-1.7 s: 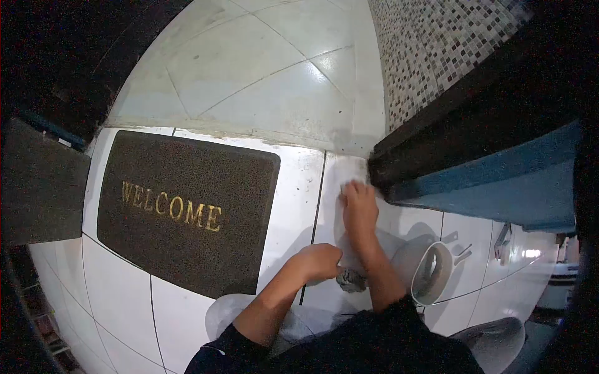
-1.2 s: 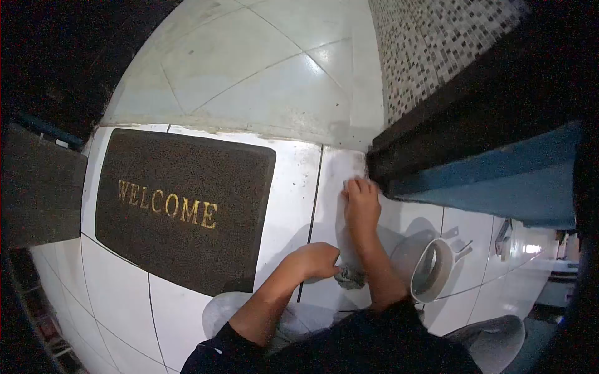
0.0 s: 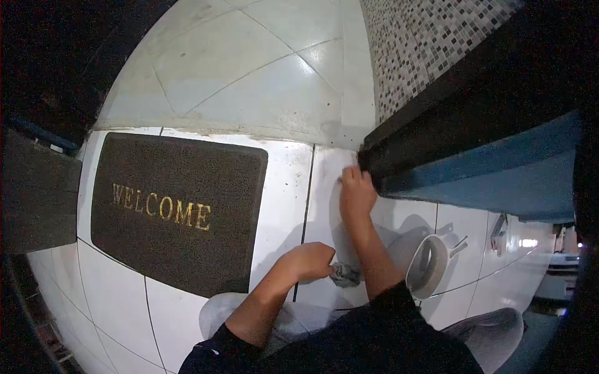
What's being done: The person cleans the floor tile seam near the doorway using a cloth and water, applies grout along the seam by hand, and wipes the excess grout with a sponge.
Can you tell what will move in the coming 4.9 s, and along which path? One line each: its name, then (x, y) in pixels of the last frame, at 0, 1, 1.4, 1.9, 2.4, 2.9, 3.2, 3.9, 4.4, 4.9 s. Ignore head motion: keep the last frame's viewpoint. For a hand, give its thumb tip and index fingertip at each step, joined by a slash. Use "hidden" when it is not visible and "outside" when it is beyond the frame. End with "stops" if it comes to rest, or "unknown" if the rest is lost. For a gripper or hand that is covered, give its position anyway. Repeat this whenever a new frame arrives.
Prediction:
small white sponge: hidden hidden hidden hidden (337, 169) (338, 163) (338, 175) (339, 188) (341, 166) (341, 164)
right hand: (342, 177)/(347, 174) (345, 169)/(347, 165) (347, 168)/(347, 162) (346, 183)/(344, 178) (337, 176)/(340, 169) (342, 172)/(343, 166) (343, 180)/(342, 176) (345, 189)/(343, 186) (344, 173)/(344, 166) (346, 166)/(345, 162)

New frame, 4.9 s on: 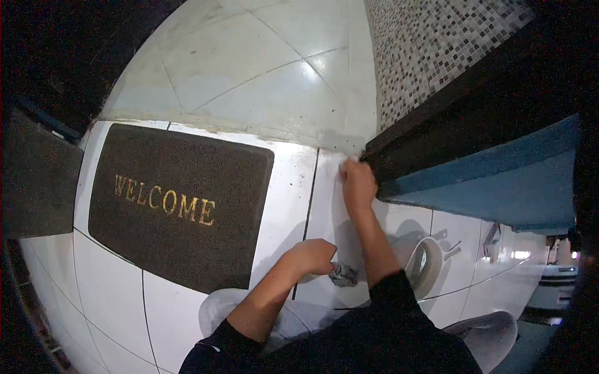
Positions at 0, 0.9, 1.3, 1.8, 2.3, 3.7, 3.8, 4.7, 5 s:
small white sponge: (343, 167) (324, 176) (333, 216) (339, 219) (350, 182) (363, 176) (362, 168) (362, 173) hidden
left hand: (334, 267)/(324, 260) (328, 265)/(323, 258) (321, 250)/(309, 245) (333, 230)/(335, 222) (350, 193)/(350, 189) (362, 182)/(360, 182) (362, 177)/(359, 177) (359, 181)/(358, 179) (360, 172)/(359, 170)
right hand: (349, 169)/(347, 166) (329, 183)/(327, 172) (337, 228)/(338, 212) (484, 272)/(479, 258) (439, 303)/(428, 297) (387, 298)/(373, 280) (386, 294)/(372, 276) (391, 294)/(379, 276) (393, 293)/(378, 276)

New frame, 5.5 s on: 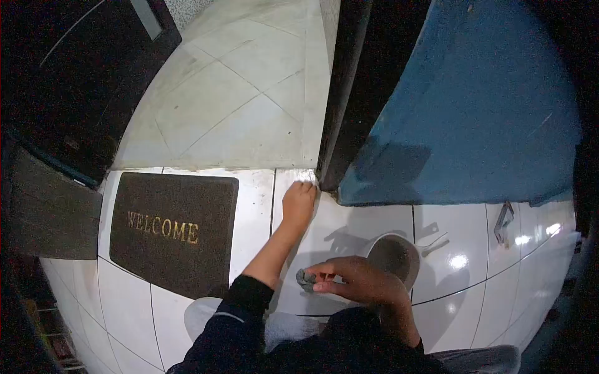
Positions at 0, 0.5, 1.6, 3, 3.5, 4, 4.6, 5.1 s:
small white sponge: hidden hidden hidden hidden (308, 226) (372, 250) hidden hidden
left hand: (313, 193)/(314, 192) (314, 182)/(313, 184) (312, 178)/(311, 180) (315, 198)/(318, 195) (307, 229)/(306, 227) (357, 246)/(363, 244) (386, 268)/(394, 256) (388, 267)/(392, 258)
right hand: (317, 290)/(310, 276) (314, 293)/(310, 278) (324, 292)/(314, 277) (314, 289)/(308, 278) (377, 294)/(375, 265) (445, 326)/(446, 303) (423, 343)/(420, 322) (426, 341)/(422, 322)

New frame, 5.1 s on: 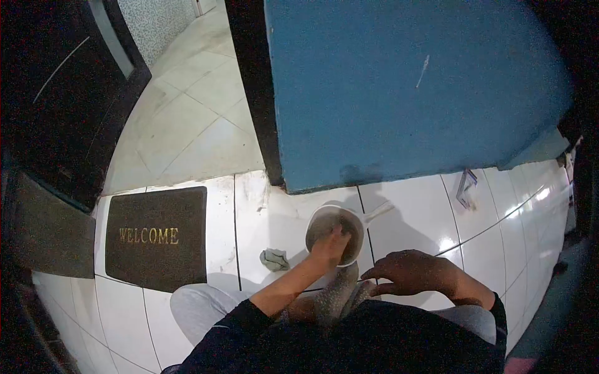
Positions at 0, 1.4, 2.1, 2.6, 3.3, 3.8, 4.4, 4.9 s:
small white sponge: hidden (280, 219) hidden hidden hidden (237, 207) (239, 205) (236, 199)
left hand: (340, 243)/(343, 235) (281, 228)/(279, 217) (248, 204)/(247, 202) (244, 219)/(245, 219) (242, 209)/(243, 209) (227, 226)/(223, 217) (231, 222)/(227, 224) (231, 224)/(228, 226)
right hand: (372, 295)/(369, 280) (390, 278)/(387, 259) (281, 283)/(282, 270) (278, 233)/(276, 220) (261, 228)/(262, 218) (240, 213)/(239, 203) (245, 209)/(241, 202) (240, 203)/(240, 198)

